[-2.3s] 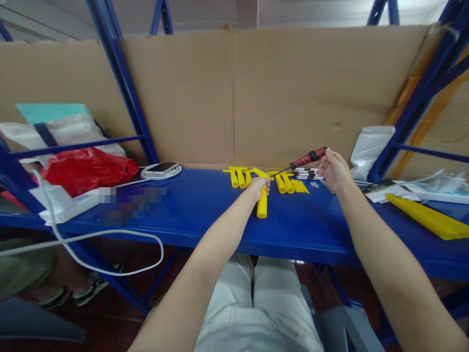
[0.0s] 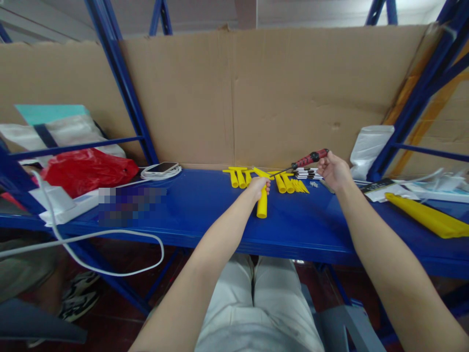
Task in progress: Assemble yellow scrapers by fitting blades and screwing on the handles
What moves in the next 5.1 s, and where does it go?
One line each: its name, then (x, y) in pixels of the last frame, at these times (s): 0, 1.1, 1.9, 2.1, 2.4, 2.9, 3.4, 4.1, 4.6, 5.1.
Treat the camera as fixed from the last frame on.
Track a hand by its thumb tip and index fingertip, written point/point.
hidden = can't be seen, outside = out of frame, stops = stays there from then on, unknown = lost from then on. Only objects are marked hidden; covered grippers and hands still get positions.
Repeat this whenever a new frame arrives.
red and black screwdriver: (305, 161) (305, 164) (305, 163) (306, 163) (305, 161) (306, 161) (310, 163) (288, 181) (282, 193) (280, 191)
right hand: (325, 145)/(323, 155) (322, 147)/(319, 155) (318, 149)/(327, 159) (318, 149)/(326, 159) (317, 150)/(320, 155) (317, 150)/(324, 157) (326, 146)/(335, 160) (296, 169)/(305, 174) (287, 195)/(294, 195) (288, 189)/(299, 197)

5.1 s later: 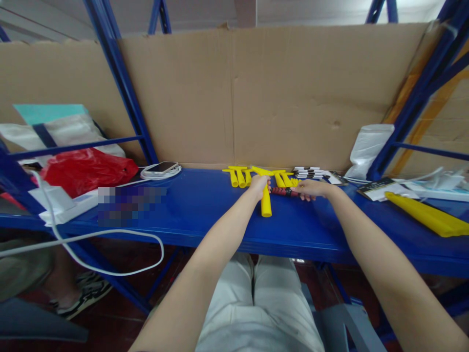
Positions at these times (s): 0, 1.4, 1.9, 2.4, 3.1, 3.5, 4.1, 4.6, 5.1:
left hand: (270, 178)/(268, 177) (275, 181)/(278, 179) (276, 183)/(270, 169) (279, 184)/(278, 169) (286, 185)/(285, 169) (283, 182)/(282, 165) (277, 189)/(285, 174) (273, 181)/(272, 165) (274, 180)/(268, 164)
right hand: (288, 189)/(299, 196) (320, 190)/(313, 189) (315, 190)/(316, 191) (303, 173)/(301, 174) (290, 176)/(292, 177) (292, 173)/(292, 173) (293, 172)/(292, 174) (320, 185)/(314, 182) (318, 188)/(313, 185)

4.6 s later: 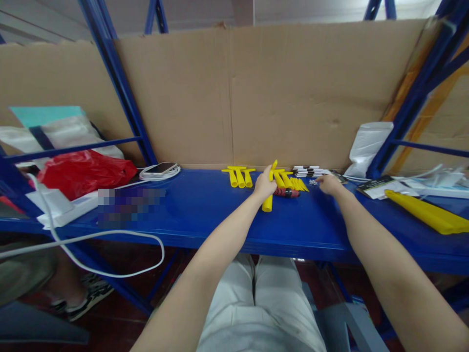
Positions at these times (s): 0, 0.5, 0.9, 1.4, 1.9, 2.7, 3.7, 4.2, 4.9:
left hand: (273, 181)/(272, 164) (273, 179)/(268, 163) (276, 179)/(270, 163) (281, 182)/(275, 167) (288, 187)/(285, 171) (288, 186)/(288, 168) (288, 183)/(289, 165) (279, 178)/(274, 163) (271, 177)/(262, 165)
right hand: (320, 184)/(314, 181) (318, 187)/(313, 184) (313, 187)/(311, 189) (313, 187)/(312, 191) (290, 170)/(296, 169) (289, 171)/(296, 168) (290, 166)/(287, 167) (288, 173)/(291, 176) (290, 186)/(288, 183)

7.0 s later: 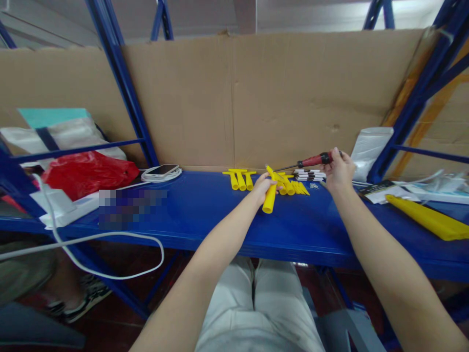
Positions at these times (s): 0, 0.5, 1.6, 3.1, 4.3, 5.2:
right hand: (334, 145)/(333, 153) (330, 149)/(331, 150) (325, 147)/(324, 156) (330, 146)/(326, 159) (328, 148)/(326, 158) (333, 144)/(322, 156)

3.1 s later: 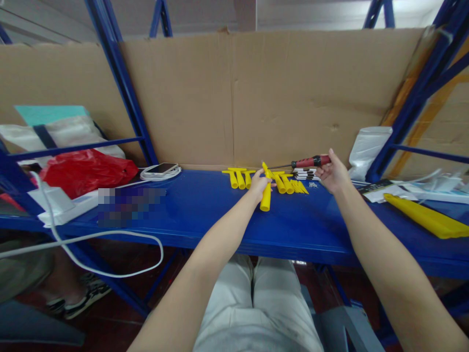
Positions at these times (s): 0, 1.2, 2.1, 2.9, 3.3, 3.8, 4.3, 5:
right hand: (329, 145)/(325, 158) (327, 147)/(325, 157) (333, 143)/(321, 156) (324, 148)/(329, 160) (323, 149)/(330, 159) (321, 148)/(324, 154) (327, 146)/(332, 158) (315, 154)/(325, 163)

